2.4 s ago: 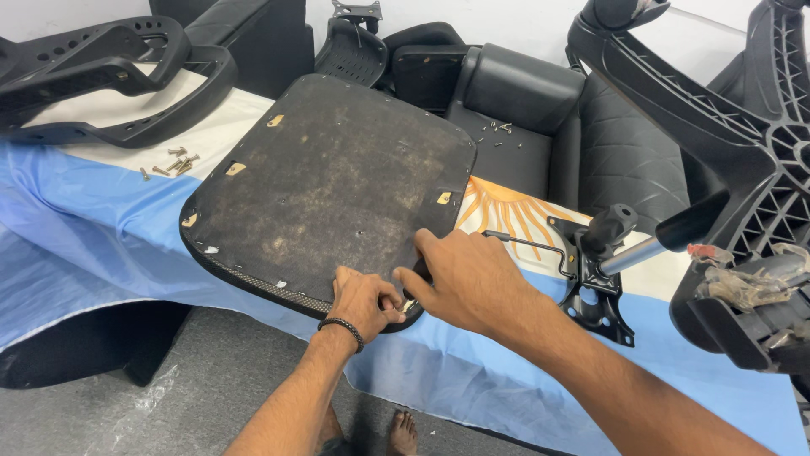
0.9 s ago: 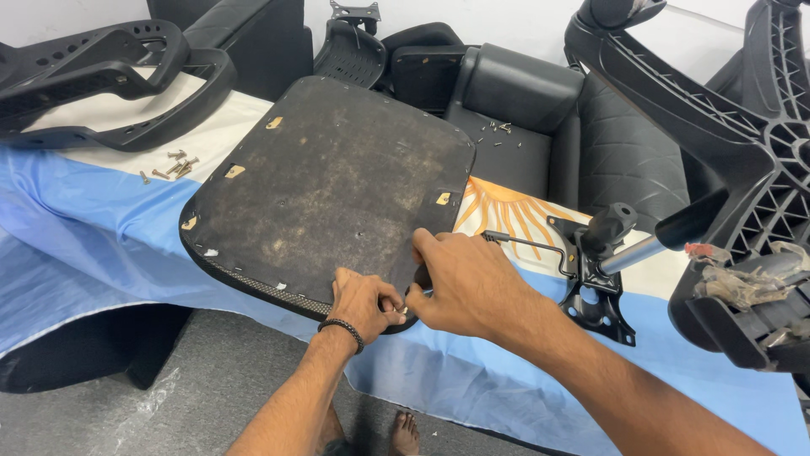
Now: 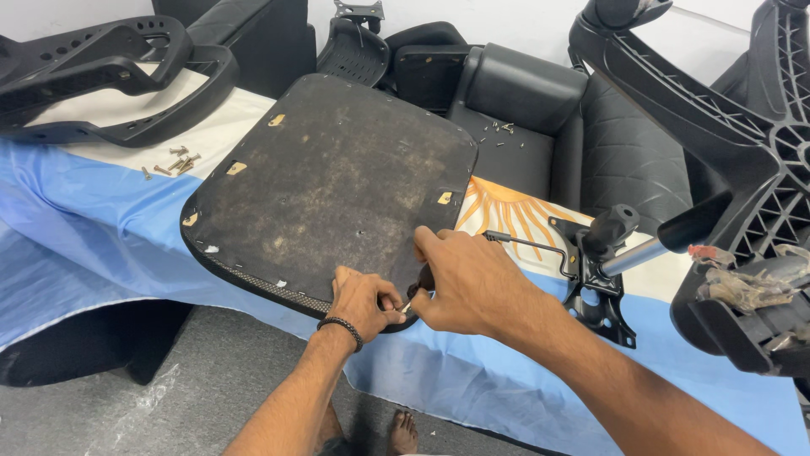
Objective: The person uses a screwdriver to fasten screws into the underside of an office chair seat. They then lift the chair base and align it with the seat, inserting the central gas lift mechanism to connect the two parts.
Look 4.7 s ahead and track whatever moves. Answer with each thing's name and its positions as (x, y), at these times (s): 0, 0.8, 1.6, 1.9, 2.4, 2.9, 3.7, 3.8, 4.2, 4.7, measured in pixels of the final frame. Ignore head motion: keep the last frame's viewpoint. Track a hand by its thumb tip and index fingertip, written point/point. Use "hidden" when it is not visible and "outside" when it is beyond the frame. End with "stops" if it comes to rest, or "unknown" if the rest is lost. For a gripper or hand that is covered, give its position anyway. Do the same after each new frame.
black-handled screwdriver: (424, 279) (429, 274) (421, 289) (422, 271) (424, 272) (422, 275) (426, 271) (427, 269) (425, 267) (424, 260)
right hand: (427, 292)/(433, 263) (423, 282)/(440, 273) (415, 270)/(442, 259) (418, 288)/(426, 258) (411, 284)/(436, 267) (429, 297)/(434, 278) (407, 286)/(437, 270) (410, 277)/(442, 272) (415, 284)/(443, 266) (413, 270)/(442, 260)

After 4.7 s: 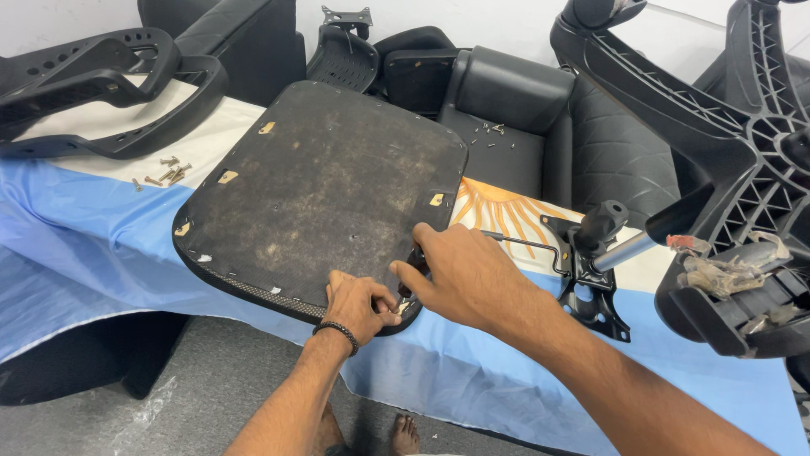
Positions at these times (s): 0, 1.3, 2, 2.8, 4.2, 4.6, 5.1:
black-handled screwdriver: (415, 263) (412, 271) (414, 276) (417, 275) (421, 274) (421, 276) (415, 289)
right hand: (405, 273)/(433, 263) (411, 292)/(416, 253) (406, 273)/(429, 265) (420, 289)/(427, 263) (418, 282)/(429, 261) (411, 278)/(428, 263) (413, 274)/(436, 265)

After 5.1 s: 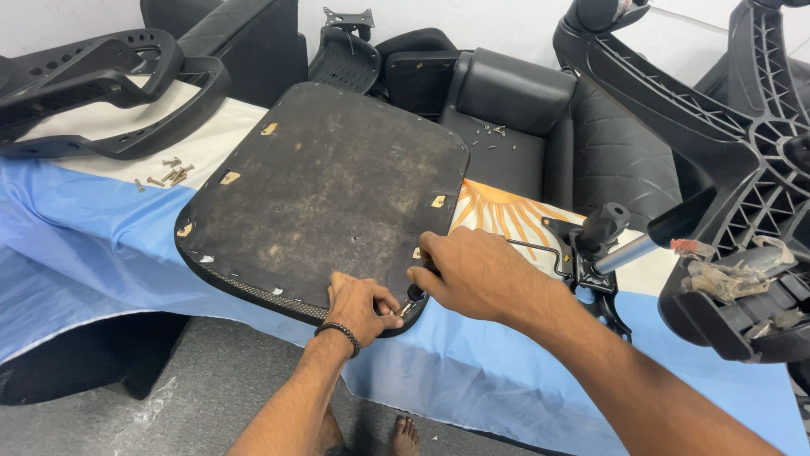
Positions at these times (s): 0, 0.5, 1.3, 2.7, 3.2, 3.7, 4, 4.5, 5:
black-handled screwdriver: (416, 289) (415, 288) (418, 277) stops
right hand: (415, 275)/(438, 266) (419, 268)/(438, 263) (414, 287)/(416, 261) (412, 276)/(428, 259) (406, 268)/(432, 260) (414, 270)/(432, 255) (410, 264)/(437, 270) (413, 274)/(440, 267) (407, 276)/(436, 272)

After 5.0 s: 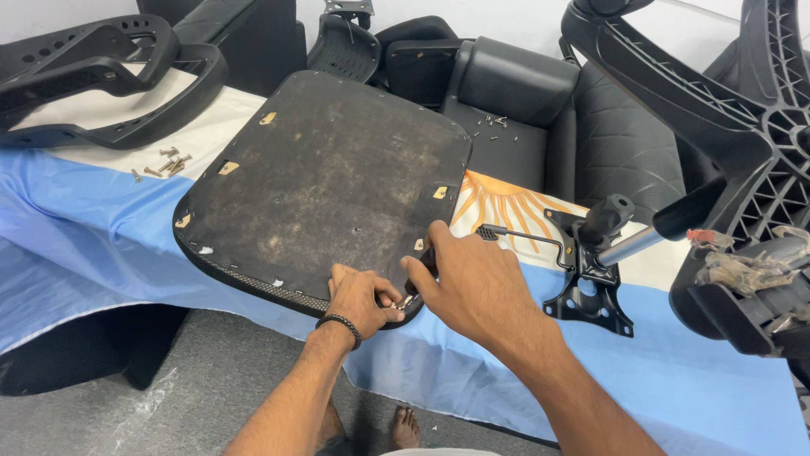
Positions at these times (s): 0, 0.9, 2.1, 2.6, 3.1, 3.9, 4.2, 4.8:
right hand: (413, 269)/(441, 264) (418, 275)/(433, 254) (410, 278)/(425, 252) (414, 261)/(427, 251) (413, 266)/(426, 256) (402, 261)/(435, 264) (415, 279)/(435, 248) (414, 273)/(426, 254)

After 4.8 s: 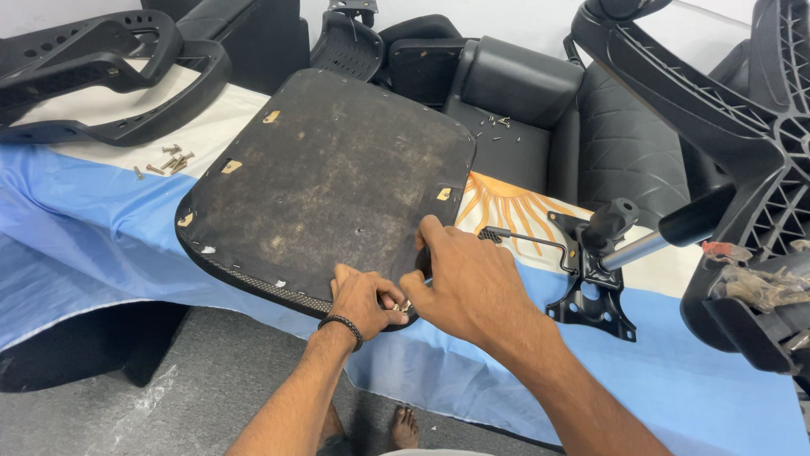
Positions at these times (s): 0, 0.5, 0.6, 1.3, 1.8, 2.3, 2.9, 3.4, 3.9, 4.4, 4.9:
right hand: (419, 274)/(431, 255) (417, 276)/(435, 246) (408, 273)/(439, 250) (425, 266)/(446, 256) (426, 252)/(449, 264) (408, 264)/(442, 255) (420, 262)/(441, 255) (422, 271)/(444, 252) stops

